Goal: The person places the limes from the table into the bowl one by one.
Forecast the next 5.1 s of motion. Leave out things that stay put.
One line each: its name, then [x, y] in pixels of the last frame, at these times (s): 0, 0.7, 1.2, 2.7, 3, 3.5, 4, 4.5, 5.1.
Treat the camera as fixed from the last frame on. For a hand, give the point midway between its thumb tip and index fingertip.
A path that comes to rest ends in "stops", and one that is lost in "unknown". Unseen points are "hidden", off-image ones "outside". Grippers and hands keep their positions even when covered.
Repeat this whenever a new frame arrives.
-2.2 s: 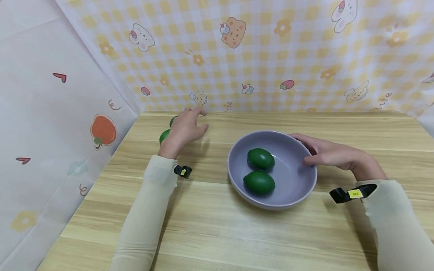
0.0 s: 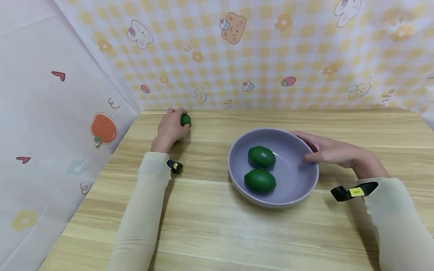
green lime: [183, 120] [184, 121] [184, 121] [190, 114] [194, 115] [197, 116] [201, 117] [203, 116] [207, 116]
left hand: [185, 117] [186, 119] [185, 119] [191, 110] [194, 110] [197, 111] [200, 110] [202, 108] [207, 109]

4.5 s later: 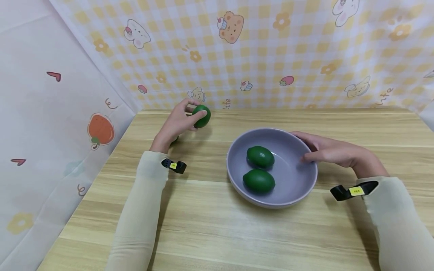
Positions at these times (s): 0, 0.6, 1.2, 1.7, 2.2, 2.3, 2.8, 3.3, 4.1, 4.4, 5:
green lime: [201, 116] [204, 116] [208, 118] [210, 118] [212, 119] [212, 120] [214, 120] [215, 121] [218, 121] [219, 121] [222, 122]
left hand: [200, 108] [204, 109] [208, 111] [210, 111] [212, 112] [213, 112] [215, 113] [216, 113] [219, 114] [221, 114] [225, 115]

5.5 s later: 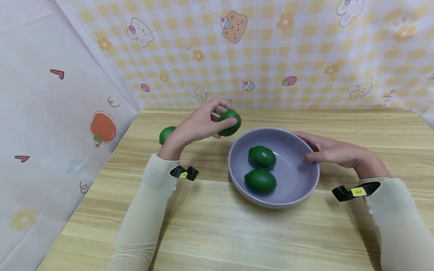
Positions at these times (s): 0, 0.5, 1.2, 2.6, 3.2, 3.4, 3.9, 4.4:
green lime: [229, 123] [233, 126] [238, 129] [244, 131] [245, 134] [243, 133] [243, 135] [245, 146]
left hand: [232, 116] [237, 120] [243, 123] [249, 126] [251, 133] [250, 133] stops

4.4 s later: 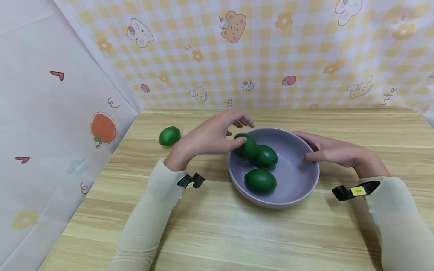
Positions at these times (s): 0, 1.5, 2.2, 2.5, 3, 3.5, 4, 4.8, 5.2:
green lime: [245, 146] [255, 171] stops
left hand: [248, 135] [227, 118] [211, 119] [202, 121] [193, 121] [190, 127] [186, 127] [181, 130] [178, 132]

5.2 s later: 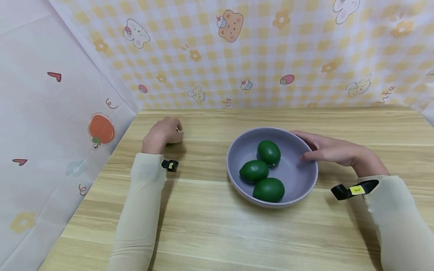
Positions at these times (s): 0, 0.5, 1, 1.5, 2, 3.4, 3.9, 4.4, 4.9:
green lime: hidden [170, 138] [171, 138] [173, 137] [179, 135] [187, 129] [190, 128] [192, 127] [193, 127]
left hand: [176, 132] [171, 135] [172, 136] [173, 135] [181, 133] [190, 127] [193, 124] [196, 124] [199, 124]

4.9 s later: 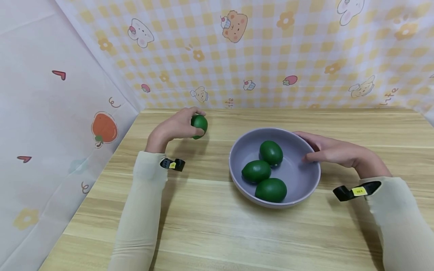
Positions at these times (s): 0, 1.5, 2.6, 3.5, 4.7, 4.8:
green lime: [198, 126] [200, 124] [202, 123] [209, 124] [215, 124] [215, 124]
left hand: [202, 124] [204, 122] [206, 120] [213, 121] [218, 121] [218, 121]

